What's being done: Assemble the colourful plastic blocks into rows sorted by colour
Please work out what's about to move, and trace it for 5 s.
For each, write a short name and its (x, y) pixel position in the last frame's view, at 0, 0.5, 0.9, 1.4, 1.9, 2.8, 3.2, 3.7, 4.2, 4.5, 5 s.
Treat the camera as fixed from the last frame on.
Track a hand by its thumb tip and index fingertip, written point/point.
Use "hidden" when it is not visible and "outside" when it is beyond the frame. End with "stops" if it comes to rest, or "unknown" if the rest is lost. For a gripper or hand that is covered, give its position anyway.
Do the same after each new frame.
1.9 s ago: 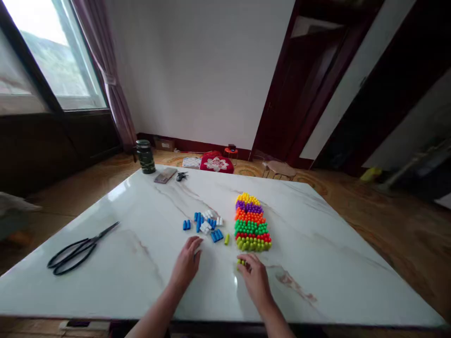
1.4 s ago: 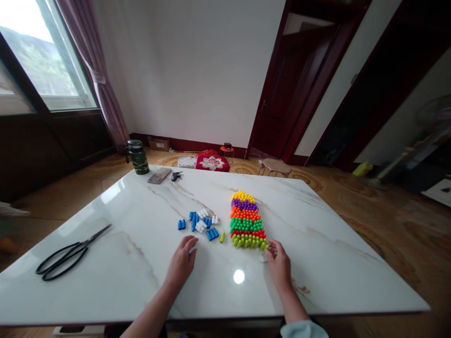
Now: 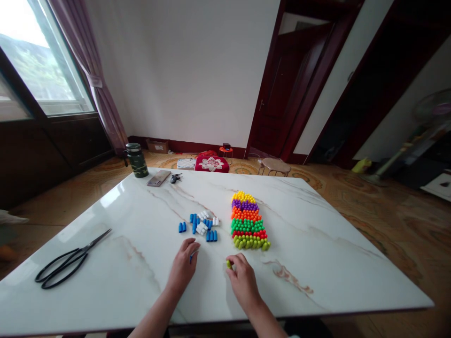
olive green single-stud block: (229, 265) (257, 257) (254, 258) (264, 242) (251, 254) hidden hidden hidden hidden hidden hidden
blue multi-stud block: (190, 258) (190, 258) (190, 260) (190, 259) (191, 259) hidden hidden (202, 262) (226, 249) (223, 251) (222, 251)
long blue block piece: (194, 223) (194, 223) (194, 223) (194, 223) (194, 223) (194, 223) (194, 223) (194, 223) (194, 223) (194, 223) (189, 236)
left hand: (195, 251)/(200, 247) (196, 249)/(201, 247) (196, 249)/(201, 248) (197, 249)/(201, 249) (196, 249)/(201, 250) (196, 249)/(201, 249) (198, 246)/(197, 244) (186, 242)/(207, 235) (209, 247)/(211, 242) (195, 233)/(199, 213) (192, 240)/(191, 227)
right hand: (232, 269)/(226, 262) (256, 258)/(255, 255) (253, 256)/(255, 258) (266, 242)/(269, 250) (250, 256)/(251, 252) (242, 257)/(239, 259) (211, 268)/(211, 256) (208, 269)/(208, 247) (223, 252)/(222, 258) (219, 255)/(221, 261) (218, 255)/(221, 262)

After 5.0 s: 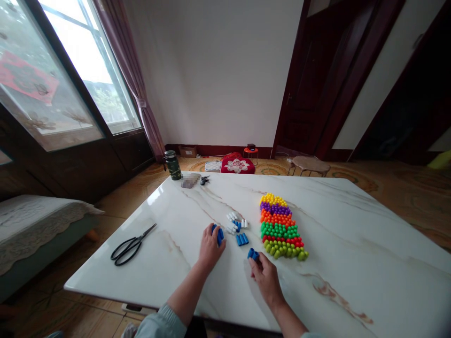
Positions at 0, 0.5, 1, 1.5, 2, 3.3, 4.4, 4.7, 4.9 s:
blue multi-stud block: (253, 254) (251, 253) (241, 258) (258, 252) (259, 256) (243, 242) (279, 264) (302, 268) (296, 265)
blue two-stud block: (215, 229) (223, 247) (219, 247) (232, 270) (237, 271) (223, 250) (217, 249) (219, 251) (220, 252)
long blue block piece: (220, 236) (226, 255) (232, 250) (242, 250) (241, 251) (227, 236) (232, 246) stops
left hand: (222, 240)/(221, 228) (227, 242)/(225, 243) (226, 240)/(224, 240) (239, 248)/(238, 243) (243, 249)/(241, 256) (214, 228)/(225, 225) (226, 249)/(221, 241) (227, 251)/(223, 244) (228, 252)/(224, 245)
right hand: (249, 258)/(252, 265) (248, 256)/(248, 257) (236, 255)/(233, 256) (255, 248)/(255, 257) (255, 251)/(255, 260) (237, 242)/(237, 240) (280, 267)/(280, 261) (305, 267)/(303, 262) (300, 266)/(298, 262)

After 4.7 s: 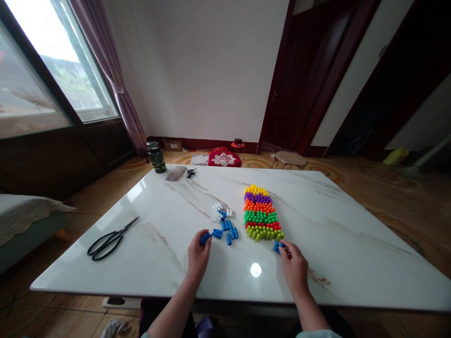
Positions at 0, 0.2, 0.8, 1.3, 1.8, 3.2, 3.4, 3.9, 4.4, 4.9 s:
blue multi-stud block: (279, 247) (274, 245) (266, 239) stops
blue two-stud block: (204, 238) (206, 239) (206, 238) (228, 249) (260, 246) (274, 240) stops
blue three-stud block: (233, 233) (233, 233) (233, 233) (233, 233) (233, 233) (233, 233) (232, 244) (240, 256) (284, 256) (280, 248)
blue studded block: (225, 225) (225, 225) (225, 225) (225, 225) (225, 225) (228, 225) (231, 235) (226, 257) stops
left hand: (213, 238)/(209, 232) (213, 239)/(210, 233) (212, 238)/(209, 233) (229, 252)/(231, 246) (234, 256)/(236, 253) (234, 249)/(235, 229) (229, 253)/(235, 240) (230, 262)/(235, 243) stops
right hand: (281, 246)/(280, 242) (277, 246)/(276, 243) (273, 242)/(271, 242) (237, 254)/(237, 246) (260, 248)/(261, 241) (241, 252)/(239, 247) (240, 252)/(239, 243) (241, 257)/(237, 253) (284, 259)/(283, 254) (280, 250)/(281, 246)

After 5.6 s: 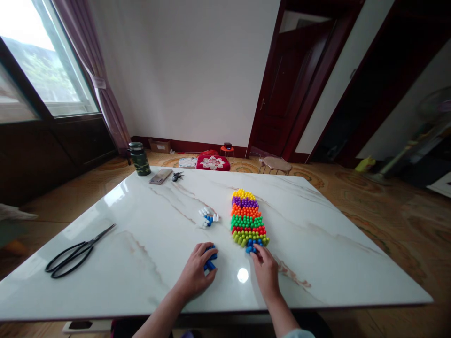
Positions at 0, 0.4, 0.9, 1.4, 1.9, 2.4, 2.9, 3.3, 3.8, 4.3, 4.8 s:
blue studded block: (210, 266) (216, 260) (220, 260) (264, 257) (258, 251) stops
small blue block piece: (212, 254) (206, 264) (209, 263) (209, 263) (210, 263) (209, 262) (212, 260) (218, 256) (261, 242) (270, 248) (267, 249)
blue single-stud block: hidden hidden hidden hidden hidden hidden (210, 249) (216, 251) (225, 255) (233, 248) (237, 246)
left hand: (211, 270)/(220, 253) (207, 267)/(219, 251) (213, 264)/(219, 257) (213, 263)/(218, 262) (214, 263)/(218, 262) (214, 262)/(218, 263) (201, 240)/(209, 236) (210, 244)/(218, 238) (226, 250)/(220, 252) (232, 251)/(237, 247) (227, 246)/(231, 236)
right hand: (254, 251)/(254, 246) (233, 260)/(229, 250) (225, 264)/(219, 253) (271, 258)/(272, 254) (260, 262)/(257, 263) (246, 259)/(242, 254) (216, 265)/(213, 251) (220, 262)/(217, 256) (260, 243)/(262, 241) (273, 251)/(267, 243) (258, 254)/(254, 249)

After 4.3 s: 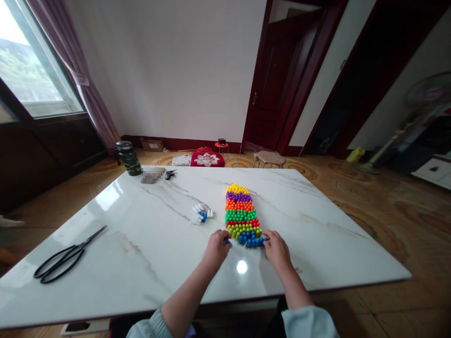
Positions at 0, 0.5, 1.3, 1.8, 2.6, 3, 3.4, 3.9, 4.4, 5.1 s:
blue single-stud block: (228, 241) (231, 239) (231, 239) (231, 239) (231, 239) (232, 242) (230, 243) (221, 238) (204, 231) (204, 231)
blue multi-stud block: (203, 215) (203, 215) (201, 217) (222, 261) (243, 255) (245, 256) (244, 256) (238, 249) (233, 245) (231, 238)
white studded block: (197, 220) (197, 220) (189, 228) stops
left hand: (227, 245)/(232, 241) (221, 240)/(225, 230) (189, 229)/(194, 225) (190, 231)/(194, 226) (206, 237)/(212, 228) (231, 254)/(241, 243) (232, 253)/(241, 244) (216, 247)/(221, 246) (233, 252)/(236, 238) (227, 242)/(230, 233)
right hand: (267, 242)/(261, 235) (251, 246)/(248, 241) (199, 230)/(195, 217) (227, 265)/(219, 256) (244, 253)/(245, 254) (248, 256)/(245, 252) (248, 256)/(248, 252) (240, 250)/(237, 246) (243, 256)/(241, 255) (238, 253)/(235, 245)

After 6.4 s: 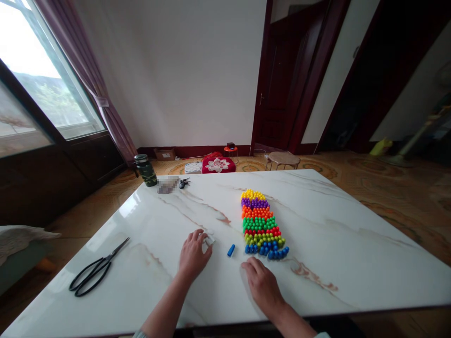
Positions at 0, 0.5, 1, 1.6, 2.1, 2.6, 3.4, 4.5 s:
bunch of white blocks: (209, 241) (215, 253) (225, 263) stops
white two-stud block: (223, 235) (219, 255) (238, 260) (252, 276) (263, 264) (254, 256) (251, 254) (251, 254)
left hand: (208, 246)/(209, 238) (218, 257)/(217, 249) (232, 260)/(232, 261) (231, 258)/(229, 262) (231, 258)/(229, 262) (231, 259)/(229, 262) (229, 260)/(229, 263) (226, 265)/(231, 250)
right hand: (251, 271)/(241, 268) (232, 264)/(225, 246) (238, 262)/(234, 254) (252, 273)/(256, 271) (264, 267)/(257, 256) (255, 255)/(250, 252) (255, 256)/(250, 250) (236, 268)/(228, 258)

